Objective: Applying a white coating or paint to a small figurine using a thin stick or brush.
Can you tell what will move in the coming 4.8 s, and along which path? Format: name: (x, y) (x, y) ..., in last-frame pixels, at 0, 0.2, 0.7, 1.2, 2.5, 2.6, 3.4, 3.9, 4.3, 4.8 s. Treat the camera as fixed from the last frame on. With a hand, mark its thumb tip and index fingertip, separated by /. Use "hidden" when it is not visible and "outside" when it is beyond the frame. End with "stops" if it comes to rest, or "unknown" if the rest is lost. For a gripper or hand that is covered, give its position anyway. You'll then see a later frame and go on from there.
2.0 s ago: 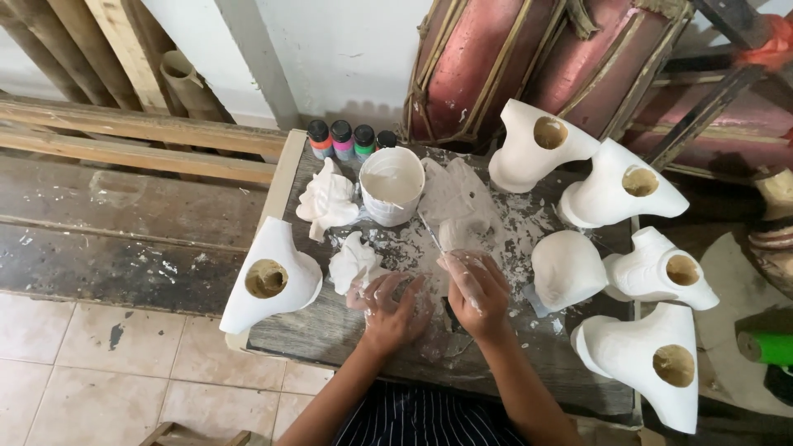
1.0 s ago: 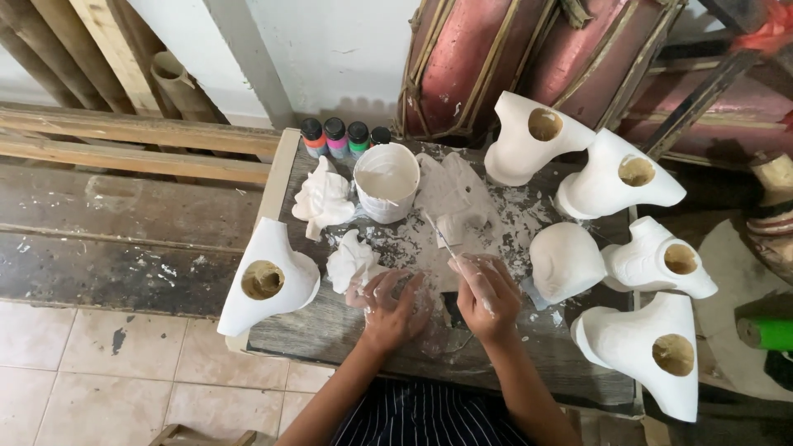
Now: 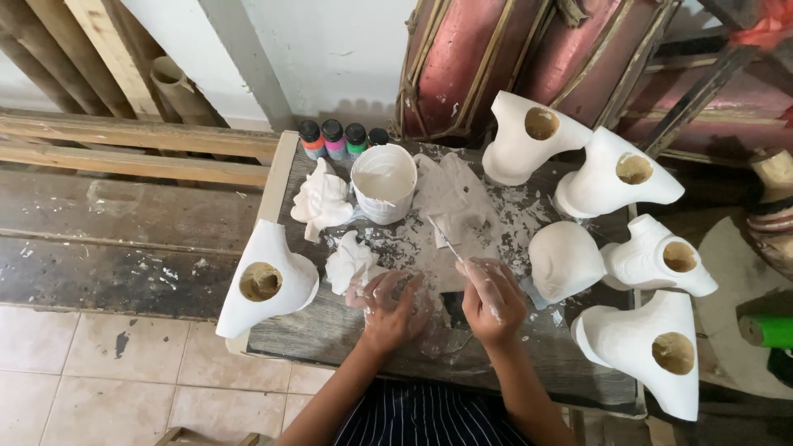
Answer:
thin paintbrush: (456, 254) (459, 253) (458, 246) (459, 244) (457, 244) (459, 241) (393, 173) (378, 179) (490, 204) (476, 224)
right hand: (460, 263)/(458, 260) (465, 260)/(463, 258) (470, 252)/(465, 253) (472, 250)/(466, 251) (474, 247)/(466, 249) (474, 245)/(465, 247) (400, 171)/(405, 166) (379, 180)/(377, 168) (536, 202)/(529, 198) (509, 221)/(499, 221)

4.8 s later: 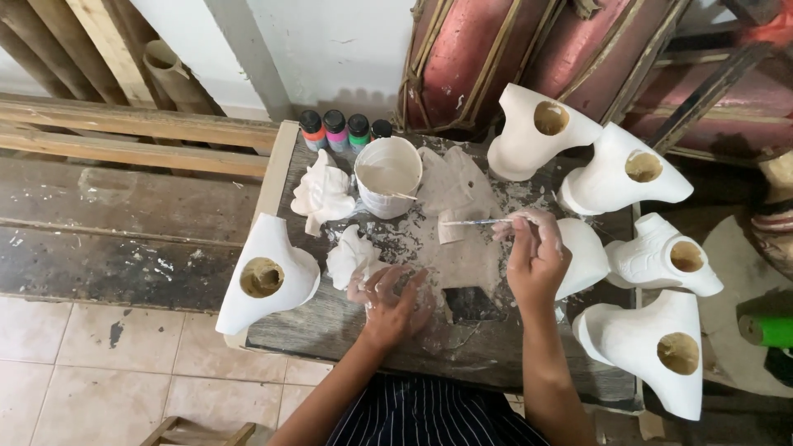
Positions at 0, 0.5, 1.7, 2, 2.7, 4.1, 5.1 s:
right hand: (522, 219)/(510, 218) (494, 209)/(485, 214) (496, 205)/(489, 212) (507, 204)/(495, 211) (510, 206)/(500, 215) (536, 201)/(524, 206) (506, 198)/(497, 206)

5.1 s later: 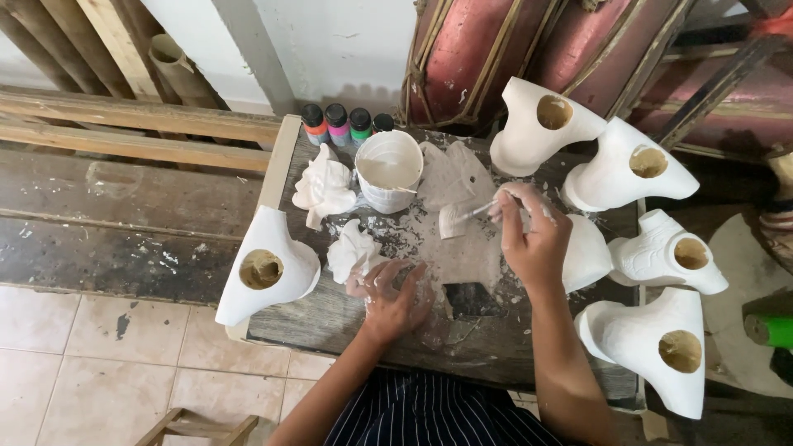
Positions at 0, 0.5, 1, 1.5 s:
thin paintbrush: (483, 208) (486, 208) (498, 217) (503, 212)
right hand: (504, 193)/(494, 200) (514, 189)/(502, 195) (540, 201)/(526, 206) (549, 204)/(539, 204)

